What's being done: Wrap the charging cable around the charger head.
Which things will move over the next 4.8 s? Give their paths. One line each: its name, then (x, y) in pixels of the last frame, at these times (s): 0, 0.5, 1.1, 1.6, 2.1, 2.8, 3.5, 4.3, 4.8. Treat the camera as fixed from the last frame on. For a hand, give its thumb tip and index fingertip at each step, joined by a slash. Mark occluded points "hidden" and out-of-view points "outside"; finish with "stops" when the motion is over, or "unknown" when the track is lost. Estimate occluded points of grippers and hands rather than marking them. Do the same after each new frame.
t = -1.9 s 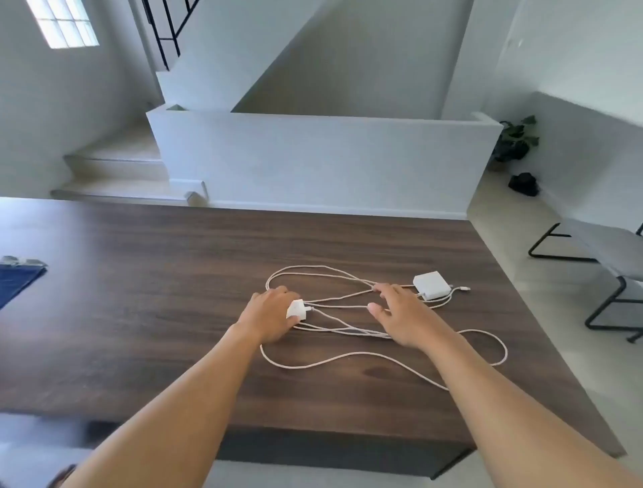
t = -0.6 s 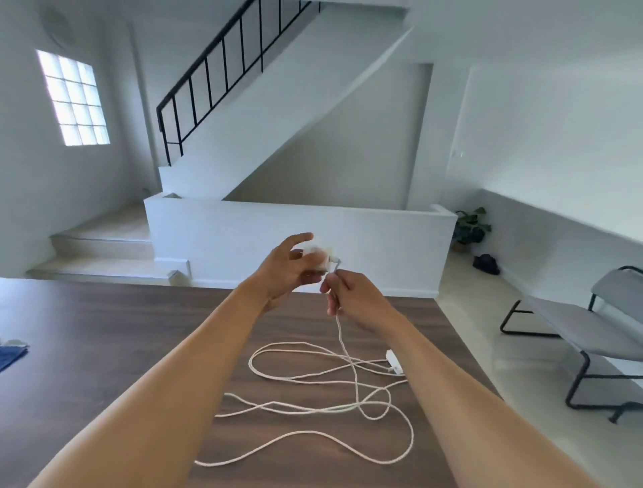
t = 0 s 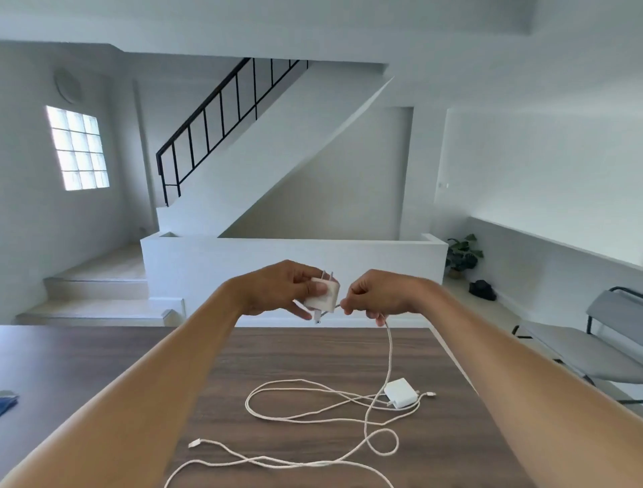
small white charger with cable: (321, 295) (333, 306) (322, 258) (330, 259) (332, 312) (313, 268) (329, 267) (307, 306) (298, 278)
left hand: (325, 285)/(334, 290) (336, 295)/(343, 291) (318, 247)/(319, 264) (328, 249)/(335, 261) (334, 298)/(339, 306) (313, 255)/(309, 272) (325, 256)/(324, 269) (313, 292)/(306, 295) (295, 268)/(291, 266)
right hand: (342, 302)/(348, 316) (344, 276)/(347, 290) (344, 266)/(333, 266) (350, 283)/(341, 286) (344, 294)/(348, 307) (327, 263)/(329, 279) (323, 295)/(320, 305) (325, 279)/(324, 290) (312, 265)/(307, 275)

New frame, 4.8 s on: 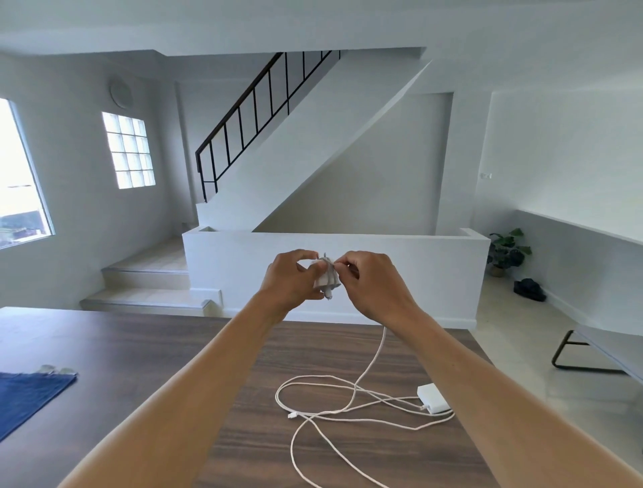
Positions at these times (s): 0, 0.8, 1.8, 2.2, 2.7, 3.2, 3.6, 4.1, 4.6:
small white charger with cable: (325, 275) (346, 285) (322, 249) (313, 255) (307, 268) (326, 271) (325, 205) (320, 203) (325, 239)
left hand: (322, 264)/(319, 262) (344, 269)/(351, 281) (309, 242)/(326, 246) (302, 252)/(309, 252) (311, 267)/(305, 261) (313, 274)/(320, 261) (308, 205)/(321, 202) (317, 195)/(312, 198) (320, 241)/(319, 230)
right hand: (341, 261)/(335, 272) (355, 273)/(346, 274) (334, 259)/(334, 279) (311, 273)/(304, 290) (320, 275)/(324, 287) (329, 239)/(324, 246) (332, 218)/(336, 238) (321, 229)/(327, 250) (329, 210)/(331, 219)

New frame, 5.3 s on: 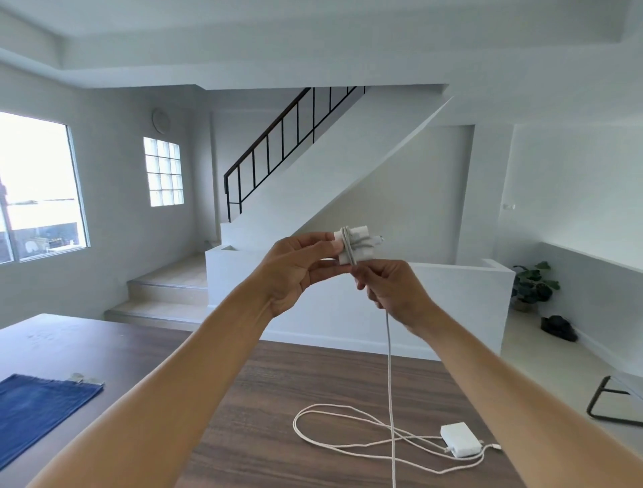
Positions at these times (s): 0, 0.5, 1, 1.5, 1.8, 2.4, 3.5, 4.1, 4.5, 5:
small white charger with cable: (353, 244) (348, 268) (369, 296) (355, 274) (344, 269) (346, 285) (330, 247) (332, 288) (330, 270) (317, 260)
left hand: (339, 243)/(349, 241) (346, 267)/(339, 264) (356, 295)/(359, 284) (340, 274)/(354, 270) (330, 269)/(332, 269) (333, 287)/(333, 280) (316, 246)/(330, 248) (321, 289)/(319, 282) (312, 268)/(328, 264) (306, 259)/(311, 263)
right hand: (351, 265)/(353, 284) (352, 282)/(359, 300) (374, 254)/(372, 265) (363, 285)/(367, 301) (351, 292)/(349, 301) (353, 270)/(355, 278) (343, 281)/(338, 281) (338, 273)/(339, 279) (341, 250)/(340, 258) (329, 280)/(328, 290)

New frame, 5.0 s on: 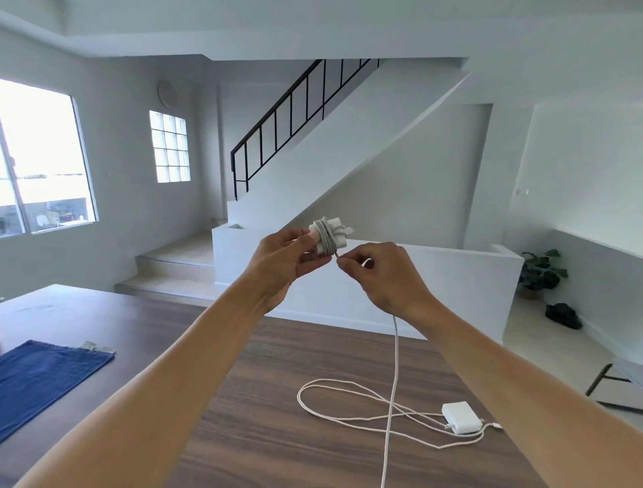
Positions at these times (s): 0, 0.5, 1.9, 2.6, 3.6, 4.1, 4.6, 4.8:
small white charger with cable: (329, 235) (354, 261) (489, 295) (421, 252) (374, 271) (371, 257) (362, 258) (363, 262)
left hand: (317, 234)/(321, 239) (338, 261)/(343, 255) (472, 290)/(470, 288) (401, 247)/(416, 248) (360, 270)/(361, 266) (355, 254)/(373, 252) (350, 259)/(345, 257) (352, 264)/(349, 257)
right hand: (341, 256)/(339, 266) (364, 240)/(360, 246) (507, 280)/(509, 292) (440, 249)/(443, 273) (384, 250)/(387, 251) (382, 253)/(380, 264) (369, 278)/(375, 295) (373, 275)/(382, 289)

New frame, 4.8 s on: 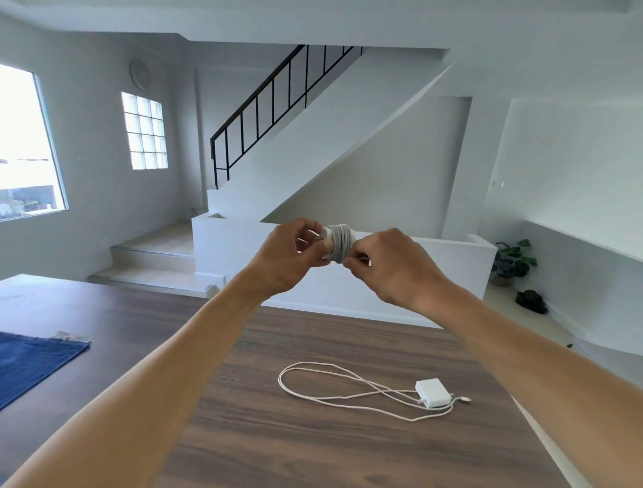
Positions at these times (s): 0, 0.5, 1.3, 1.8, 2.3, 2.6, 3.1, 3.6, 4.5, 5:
small white charger with cable: (339, 242) (348, 264) (331, 250) (336, 265) (336, 271) (331, 269) (328, 278) (318, 276) (316, 289) (314, 320)
left hand: (328, 244)/(326, 238) (334, 267)/(337, 255) (318, 253)/(316, 247) (333, 273)/(329, 249) (333, 277)/(330, 262) (332, 274)/(326, 261) (328, 287)/(326, 267) (316, 284)/(315, 262) (314, 296)/(309, 278) (313, 325)/(305, 310)
right hand: (347, 254)/(356, 268) (358, 236)/(353, 244) (349, 271)/(338, 281) (340, 275)/(349, 285) (355, 277)/(352, 273) (345, 285)/(343, 272) (335, 290)/(339, 287) (329, 284)/(328, 284) (328, 292)/(324, 297) (329, 317)/(329, 323)

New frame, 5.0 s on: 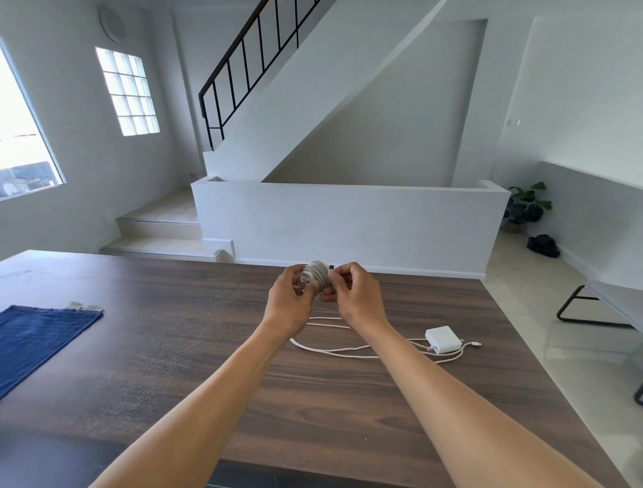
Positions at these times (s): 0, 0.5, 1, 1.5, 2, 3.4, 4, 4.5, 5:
small white charger with cable: (315, 276) (309, 279) (299, 279) (292, 300) (303, 374) (309, 403) stops
left hand: (316, 281)/(306, 266) (309, 284)/(300, 269) (301, 281)/(292, 269) (289, 306)/(286, 297) (305, 381)/(302, 375) (314, 405)/(316, 386) (313, 408)/(315, 383) (311, 410)/(316, 386) (312, 405)/(317, 385)
right hand: (331, 272)/(332, 278) (325, 271)/(327, 273) (313, 277)/(310, 272) (305, 299)/(299, 296) (316, 366)/(310, 363) (323, 389)/(319, 387) (314, 393)/(314, 391) (312, 393)/(313, 390) (328, 390)/(325, 390)

